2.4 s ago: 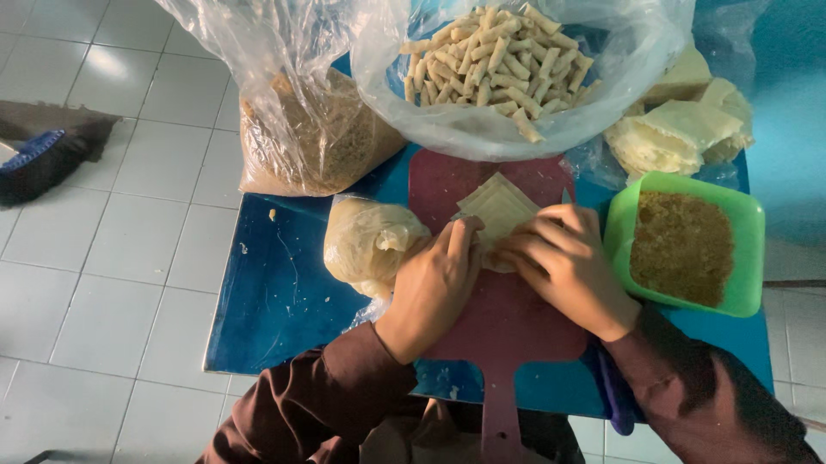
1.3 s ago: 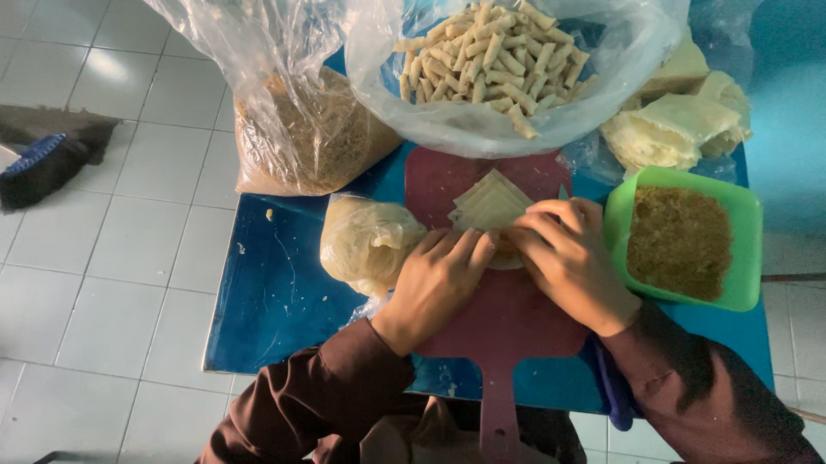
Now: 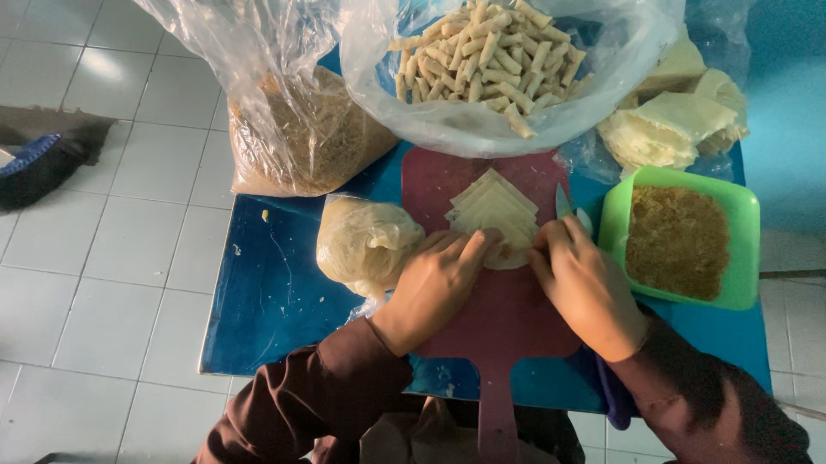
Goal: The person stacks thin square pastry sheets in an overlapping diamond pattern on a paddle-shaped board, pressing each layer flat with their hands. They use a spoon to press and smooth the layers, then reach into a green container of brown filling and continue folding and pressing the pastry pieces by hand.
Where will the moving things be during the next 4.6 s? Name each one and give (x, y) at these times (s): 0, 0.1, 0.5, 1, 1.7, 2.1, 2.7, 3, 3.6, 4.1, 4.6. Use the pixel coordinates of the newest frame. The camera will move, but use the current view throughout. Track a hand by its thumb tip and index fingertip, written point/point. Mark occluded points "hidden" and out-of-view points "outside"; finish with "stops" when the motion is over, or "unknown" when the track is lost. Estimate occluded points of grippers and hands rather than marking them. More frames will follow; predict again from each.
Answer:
thin square pastry wrapper: (505, 240) (504, 240) (503, 241) (499, 244) (492, 245) (489, 252) (496, 242) (491, 235) (494, 227) stops
left hand: (477, 264)/(495, 234) (480, 263)/(494, 237) (475, 268)/(493, 247) (468, 276)/(490, 254) (467, 282)/(485, 258) (457, 277)/(474, 247) (477, 259)/(481, 240) (480, 240)/(476, 234) (485, 241)/(482, 231) (479, 257)/(483, 243) (484, 250)/(484, 234)
right hand: (530, 253)/(544, 244) (530, 255)/(543, 244) (520, 251)/(524, 231) (526, 267)/(517, 250) (529, 286)/(502, 269) (527, 278)/(499, 258) (505, 276)/(505, 240) (505, 254)/(504, 220) (502, 247)/(497, 211) (506, 262)/(506, 244) (513, 252)/(504, 238)

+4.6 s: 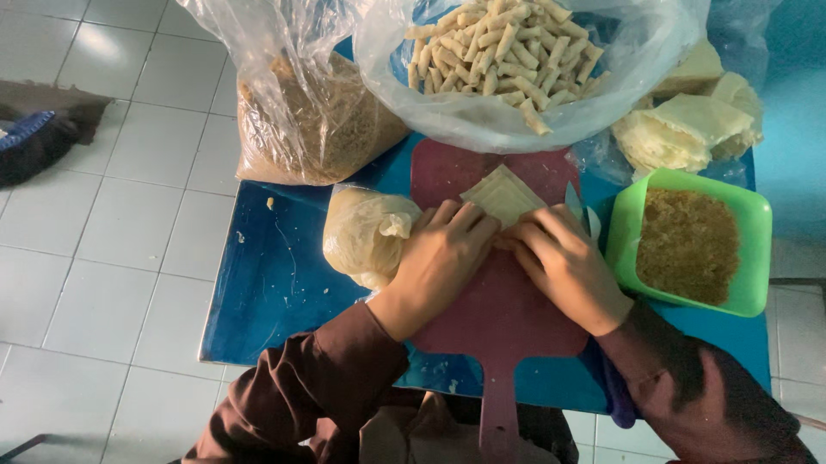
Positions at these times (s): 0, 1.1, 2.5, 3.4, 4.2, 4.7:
thin square pastry wrapper: (502, 229) (500, 224) (528, 198) hidden hidden hidden
left hand: (488, 247)/(490, 231) (485, 239)/(492, 198) (485, 227)/(483, 219) (481, 231)/(468, 219) (482, 227)/(477, 205) (485, 222)/(476, 205)
right hand: (517, 250)/(509, 235) (519, 240)/(510, 220) (539, 210)/(544, 193) (645, 225)/(644, 212) (508, 222)/(506, 213) (518, 232)/(507, 215)

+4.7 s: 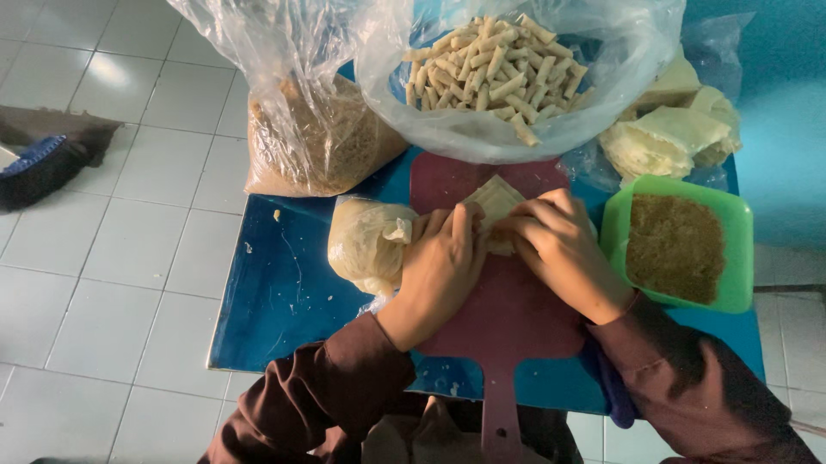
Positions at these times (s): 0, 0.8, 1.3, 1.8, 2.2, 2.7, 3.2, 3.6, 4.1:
left hand: (483, 231)/(473, 215) (488, 246)/(494, 228) (488, 249)/(502, 229) (488, 246)/(496, 195) (478, 259)/(493, 238) (494, 233)/(486, 225) (485, 241)/(491, 227) (489, 233)/(488, 220) (493, 219)/(486, 209)
right hand: (515, 241)/(503, 224) (535, 250)/(546, 237) (534, 245)/(543, 229) (522, 250)/(510, 232) (529, 248)/(511, 232) (507, 238)/(503, 226) (515, 244)/(509, 226) (507, 241)/(507, 224) (512, 226)/(509, 216)

